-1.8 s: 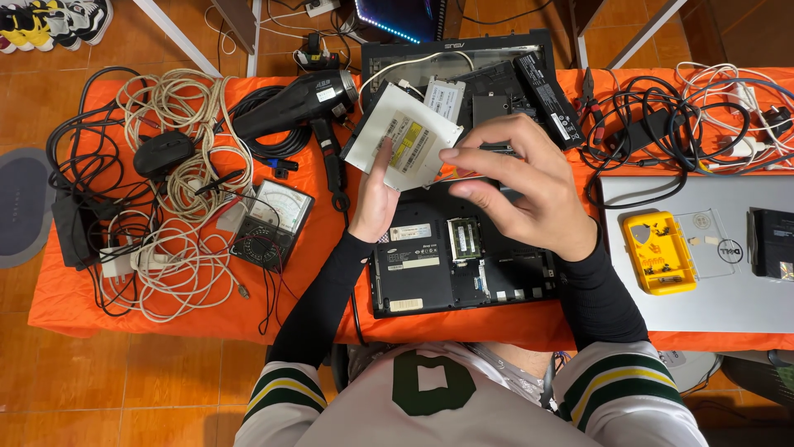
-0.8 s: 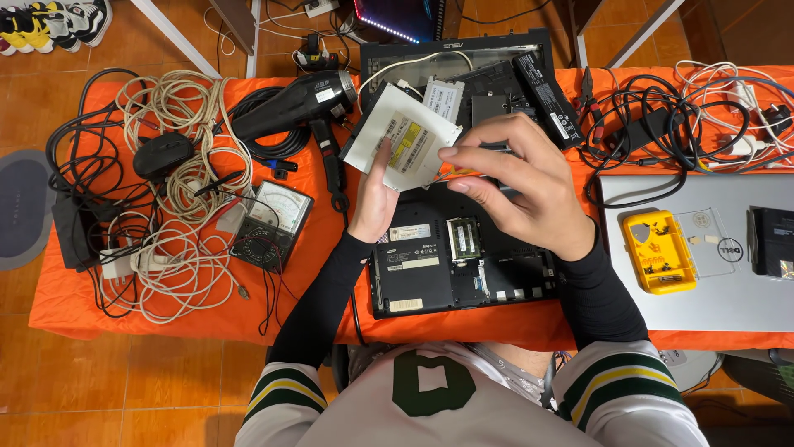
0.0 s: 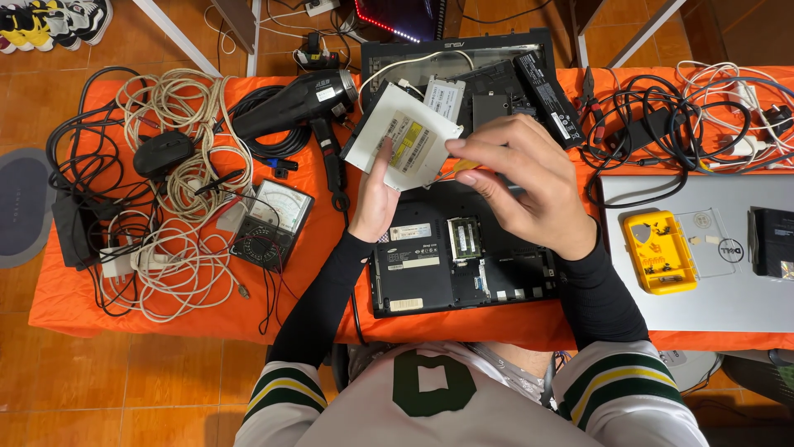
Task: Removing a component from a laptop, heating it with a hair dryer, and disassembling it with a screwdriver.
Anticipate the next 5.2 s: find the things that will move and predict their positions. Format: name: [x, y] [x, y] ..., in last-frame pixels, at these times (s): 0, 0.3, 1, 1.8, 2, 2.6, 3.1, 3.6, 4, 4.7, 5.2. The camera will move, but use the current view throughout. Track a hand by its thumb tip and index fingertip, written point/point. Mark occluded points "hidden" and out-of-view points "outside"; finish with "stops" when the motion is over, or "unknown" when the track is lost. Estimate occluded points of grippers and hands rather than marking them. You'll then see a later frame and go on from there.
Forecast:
yellow and red screwdriver: [462, 166] [460, 172] [459, 171] [476, 137] [488, 123] [491, 136] [476, 146] stops
left hand: [384, 146]/[398, 128] [383, 146]/[401, 127] [386, 147]/[401, 129] [404, 166]/[412, 150] [394, 151]/[409, 138] [395, 148]/[404, 129] [398, 152]/[406, 135] stops
right hand: [457, 177]/[455, 147] [451, 186]/[450, 153] [453, 185]/[451, 152] [473, 146]/[465, 112] [479, 132]/[488, 83] [478, 146]/[496, 106] [467, 154]/[471, 110] [469, 158]/[472, 120] stops

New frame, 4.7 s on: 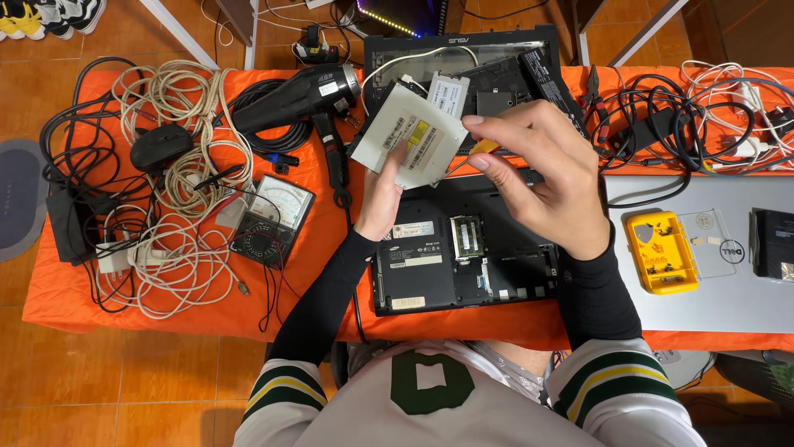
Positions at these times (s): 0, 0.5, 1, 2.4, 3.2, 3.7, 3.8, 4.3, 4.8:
silver laptop optical drive: [408, 137] [408, 137] [409, 137] [417, 145] [423, 147] [457, 152] [460, 154] [474, 166] [471, 160]
yellow and red screwdriver: [478, 149] [478, 149] [478, 149] [493, 137] [699, 204] outside outside outside outside
left hand: [398, 147]/[408, 132] [399, 148]/[407, 133] [400, 149]/[409, 133] [408, 156]/[413, 140] [410, 158]/[417, 140] [426, 156]/[452, 136] [429, 156]/[455, 137] [419, 154]/[461, 142] [406, 152]/[463, 140]
right hand: [474, 159]/[475, 123] [472, 161]/[474, 123] [473, 155]/[476, 116] [491, 139]/[503, 102] [711, 148]/[775, 139] outside outside outside outside

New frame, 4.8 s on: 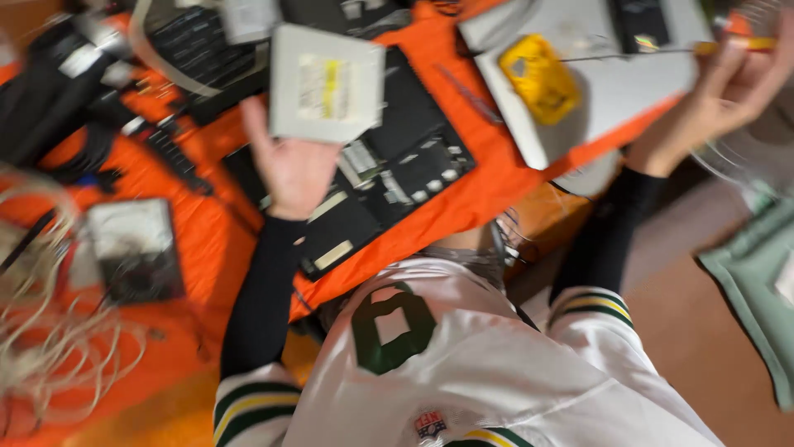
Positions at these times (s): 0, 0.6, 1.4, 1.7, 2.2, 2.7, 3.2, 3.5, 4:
silver laptop optical drive: [326, 84] [288, 79] [283, 82] [284, 82] [286, 80] [285, 79] [281, 80] [282, 84] [284, 76]
yellow and red screwdriver: [702, 48] outside [364, 10] [358, 17] [356, 20] [343, 45] [299, 105] [301, 104] [291, 95]
left hand: [240, 109]/[305, 62] [298, 136]/[307, 108] [311, 145]/[299, 110] [310, 144]/[299, 111] [312, 142]/[300, 109] [295, 120]/[305, 112] [283, 120]/[289, 95] [283, 121]/[290, 95] [275, 115]/[298, 90]
right hand: [740, 44]/[786, 20] outside [372, 7]/outside [360, 11]/outside [358, 22]/outside [343, 52]/outside [298, 108]/[298, 79] [295, 102]/[273, 78] [298, 102]/[261, 74]

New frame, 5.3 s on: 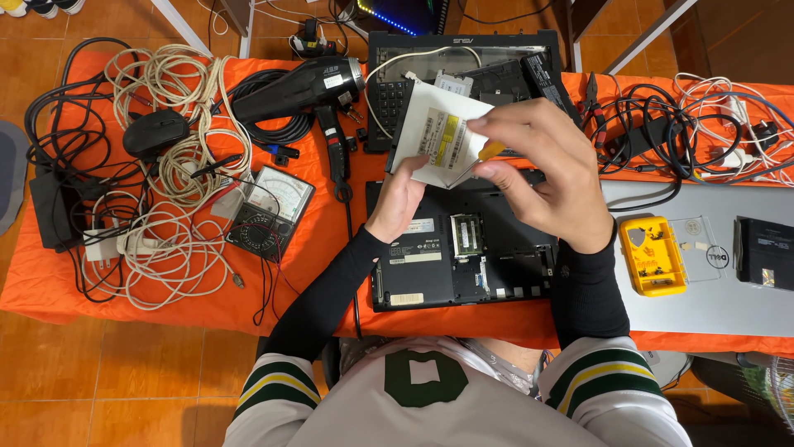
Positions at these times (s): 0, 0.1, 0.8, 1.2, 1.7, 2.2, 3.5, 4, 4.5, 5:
right hand: [474, 164]/[478, 126] [474, 162]/[477, 132] [477, 159]/[492, 115] [474, 161]/[490, 112] [475, 159]/[490, 120] [478, 156]/[494, 123] [485, 152]/[494, 113] [482, 154]/[494, 107] stops

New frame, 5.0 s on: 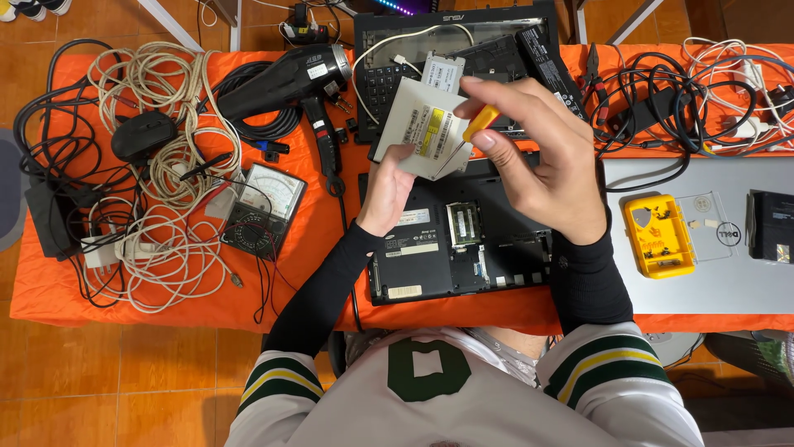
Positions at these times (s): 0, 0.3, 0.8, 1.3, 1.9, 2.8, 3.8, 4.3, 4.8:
silver laptop optical drive: [424, 128] [424, 129] [426, 124] [428, 123] [429, 124] [430, 127] [431, 127] [441, 134] [441, 136]
yellow and red screwdriver: [475, 125] [477, 124] [483, 121] [490, 106] [490, 104] [498, 101] [731, 187] [792, 209] outside
left hand: [407, 147]/[420, 128] [406, 146]/[419, 127] [415, 159]/[421, 136] [423, 166]/[423, 143] [423, 170]/[423, 145] [424, 170]/[425, 148] [412, 165]/[421, 133] [419, 153]/[434, 121] [418, 154]/[433, 123]
right hand: [469, 135]/[468, 84] [463, 139]/[475, 95] [470, 134]/[485, 88] [479, 114]/[500, 64] [478, 123]/[509, 50] [492, 105]/[515, 51] [656, 82]/[692, 83] outside outside

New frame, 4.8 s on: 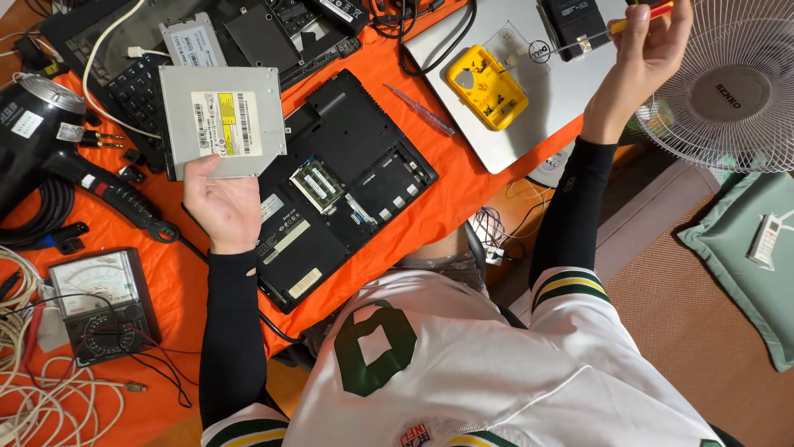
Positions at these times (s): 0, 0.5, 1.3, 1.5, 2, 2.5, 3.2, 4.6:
silver laptop optical drive: [223, 122] [218, 119] [189, 114] [192, 111] [207, 110] [179, 133] [202, 177] [207, 170]
yellow and red screwdriver: [617, 26] [618, 29] [423, 101] [421, 121] [406, 127] [383, 137] [383, 137] hidden
left hand: [209, 157]/[206, 111] [202, 156]/[201, 107] [141, 161]/[163, 107] [138, 159]/[163, 104] [121, 171]/[187, 103] [131, 171]/[202, 111] [158, 172]/[213, 120] [164, 162]/[215, 119]
right hand: [640, 11]/outside [643, 16]/outside [435, 107]/[448, 109] [420, 124]/[426, 114] [253, 191]/[174, 41] [220, 203]/[90, 72] [246, 248]/[106, 137] [262, 233]/[120, 132]

